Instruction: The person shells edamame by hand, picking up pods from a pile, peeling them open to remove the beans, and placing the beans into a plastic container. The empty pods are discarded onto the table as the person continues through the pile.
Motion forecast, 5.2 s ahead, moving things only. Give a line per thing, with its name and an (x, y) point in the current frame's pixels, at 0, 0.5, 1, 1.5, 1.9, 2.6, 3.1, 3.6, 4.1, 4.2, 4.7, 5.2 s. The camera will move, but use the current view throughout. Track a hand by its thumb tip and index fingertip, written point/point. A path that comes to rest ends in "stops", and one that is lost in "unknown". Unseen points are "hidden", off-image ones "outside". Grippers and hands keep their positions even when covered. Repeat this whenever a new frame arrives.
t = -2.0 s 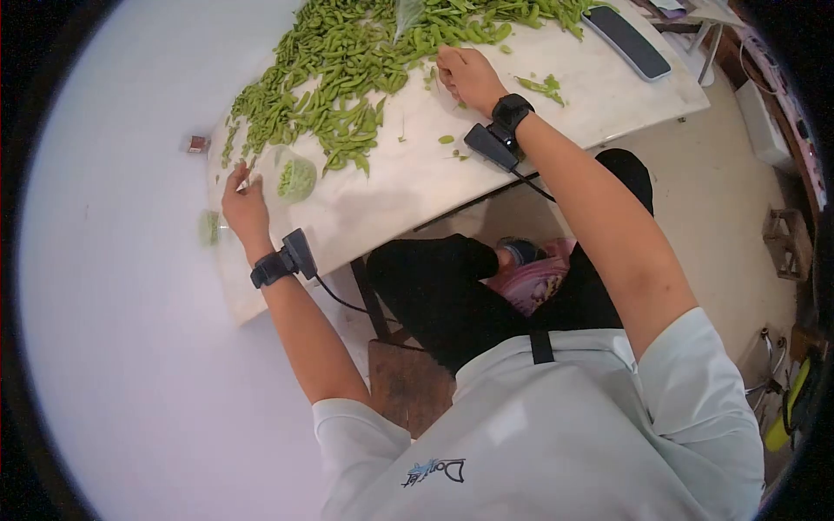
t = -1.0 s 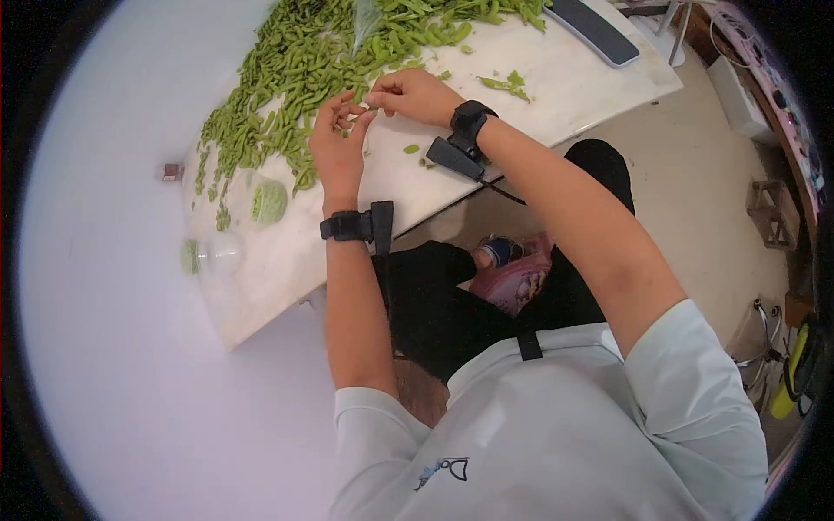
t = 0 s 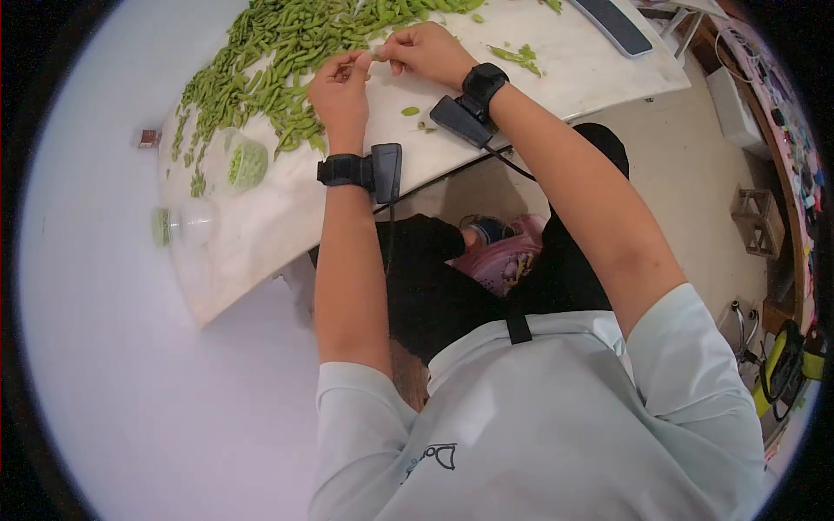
green edamame pod: (377, 56) (385, 47) (383, 41) (396, 38) (397, 33) (372, 40) (378, 51) (367, 47) (397, 37) (395, 39) (377, 58) (368, 59)
left hand: (368, 56)/(363, 55) (374, 46)/(366, 47) (375, 43)/(372, 40) (391, 44)/(387, 42) (374, 52)/(369, 52) (362, 48)/(361, 42) (374, 50)/(367, 49) (364, 50)/(363, 51) (354, 48)/(358, 55) (352, 50)/(356, 58) (362, 47)/(365, 47) (358, 47)/(359, 52)
right hand: (379, 53)/(387, 63) (386, 36)/(404, 56) (386, 33)/(397, 51) (394, 24)/(400, 43) (399, 16)/(399, 33) (380, 35)/(378, 47) (381, 44)/(377, 45) (373, 50)/(375, 50) (399, 21)/(397, 34) (394, 25)/(387, 34) (375, 51)/(377, 55) (369, 64)/(376, 65)

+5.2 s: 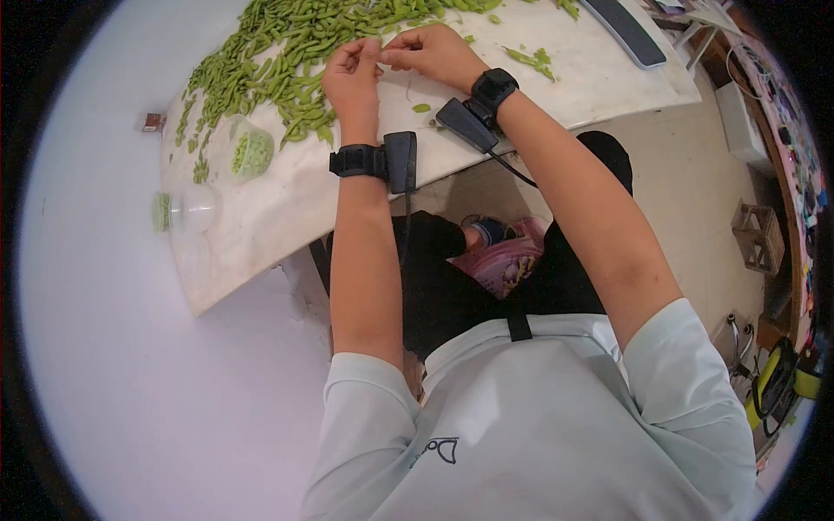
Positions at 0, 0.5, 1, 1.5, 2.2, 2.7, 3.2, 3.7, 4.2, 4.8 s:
left hand: (373, 41)/(374, 46) (376, 45)/(379, 56) (373, 43)/(379, 52) (377, 46)/(378, 45) (376, 47)/(376, 42) (375, 50)/(375, 45) (376, 55)/(375, 50) (382, 48)/(381, 48) (393, 53)/(382, 44) (388, 54)/(381, 30)
right hand: (383, 59)/(390, 59) (385, 58)/(392, 64) (386, 52)/(398, 59) (390, 48)/(391, 51) (385, 52)/(393, 50) (388, 56)/(394, 52) (391, 55)/(397, 60) (395, 45)/(399, 54) (398, 39)/(401, 48) (392, 44)/(393, 47)

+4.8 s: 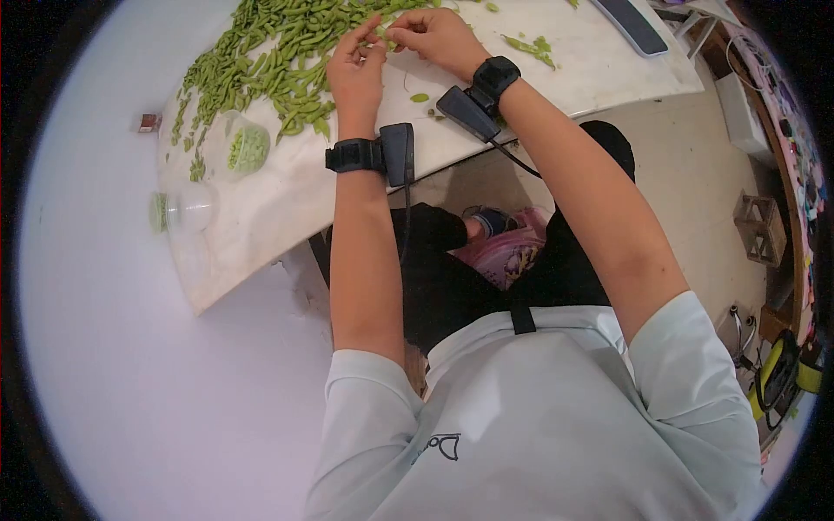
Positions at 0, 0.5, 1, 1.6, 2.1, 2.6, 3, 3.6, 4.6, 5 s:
green edamame pod: (383, 33) (386, 34) (381, 40) (388, 35) (386, 37) (385, 37) (390, 34) (392, 29) (198, 130) hidden
left hand: (384, 44)/(376, 20) (381, 35)/(377, 23) (344, 37)/(356, 39) (379, 35)/(381, 30) (378, 36)/(384, 37) (366, 35)/(372, 41) (382, 38)/(380, 34) (394, 38)/(388, 39) (206, 115)/(204, 116) (306, 65)/(313, 52)
right hand: (388, 34)/(389, 37) (388, 36)/(388, 31) (387, 35)/(387, 32) (391, 33)/(390, 22) (385, 37)/(384, 25) (393, 33)/(390, 26) (393, 33)/(391, 24) (397, 28)/(393, 23) (415, 11)/(409, 8) (412, 15)/(408, 15)

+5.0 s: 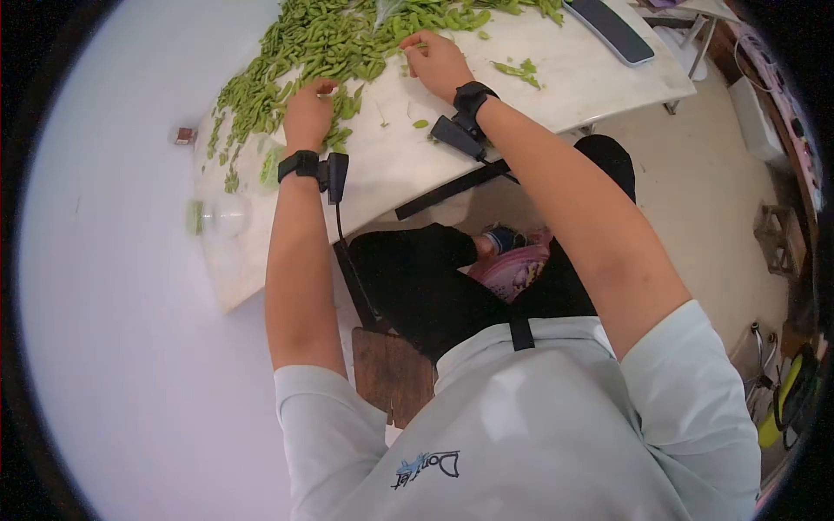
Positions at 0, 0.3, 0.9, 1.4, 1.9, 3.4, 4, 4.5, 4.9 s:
left hand: (324, 96)/(330, 84) (328, 92)/(330, 80) (369, 61)/(368, 59) (389, 68)/(385, 58) (387, 66)/(391, 70) (387, 68)/(394, 68) (378, 66)/(385, 66) (375, 66)/(382, 63) (371, 67)/(381, 65)
right hand: (408, 51)/(406, 50) (407, 53)/(405, 53) (395, 53)/(396, 64) (393, 57)/(400, 75) (390, 62)/(402, 78) (414, 32)/(413, 52) (387, 69)/(394, 72) (387, 67)/(396, 82) (384, 73)/(396, 84)

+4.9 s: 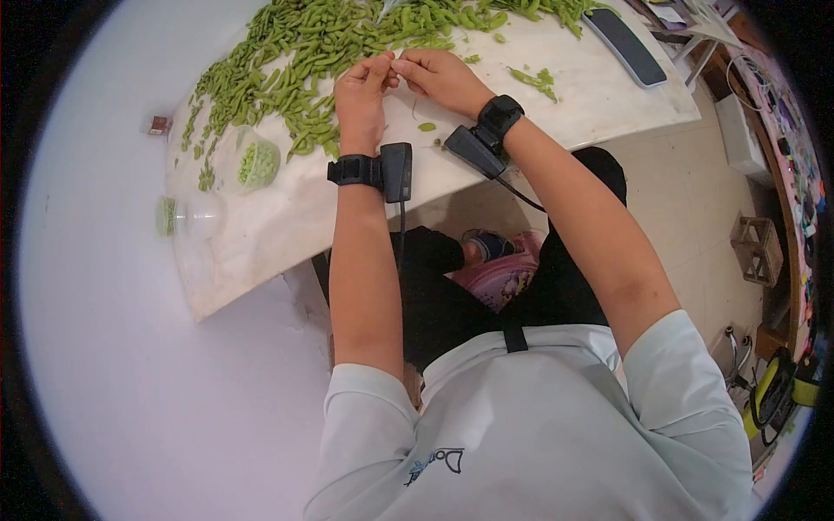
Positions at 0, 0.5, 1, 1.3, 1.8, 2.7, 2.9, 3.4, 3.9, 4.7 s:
left hand: (381, 59)/(391, 58) (390, 59)/(398, 57) (396, 60)/(397, 49) (401, 63)/(399, 50) (406, 64)/(404, 58) (414, 68)/(408, 61) (414, 69)/(407, 62) (405, 61)/(401, 54) (392, 57)/(388, 50) (381, 55)/(383, 60)
right hand: (397, 67)/(406, 81) (401, 59)/(407, 81) (412, 52)/(423, 80) (413, 52)/(422, 78) (411, 52)/(418, 69) (413, 51)/(415, 68) (409, 53)/(416, 69) (414, 51)/(419, 68) (407, 56)/(410, 70) (412, 57)/(414, 61)

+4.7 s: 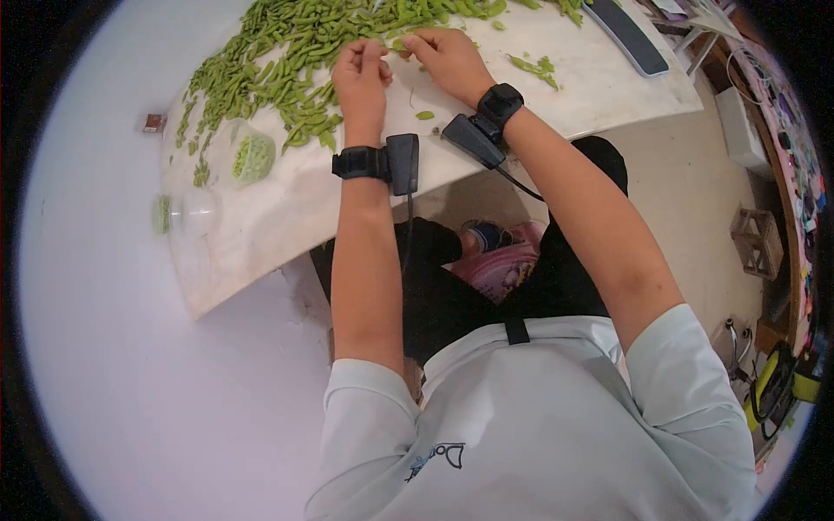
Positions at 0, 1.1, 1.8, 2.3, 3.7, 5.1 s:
green edamame pod: (396, 47) (425, 61) (397, 50) hidden hidden hidden
left hand: (377, 43)/(379, 48) (422, 68)/(411, 65) (379, 61)/(379, 51) (208, 149)/(215, 140) (239, 183)/(233, 183) (355, 43)/(348, 34)
right hand: (408, 44)/(411, 48) (432, 24)/(430, 21) (431, 25)/(427, 25) (427, 28)/(424, 28) (422, 30)/(420, 32) (399, 46)/(401, 58)

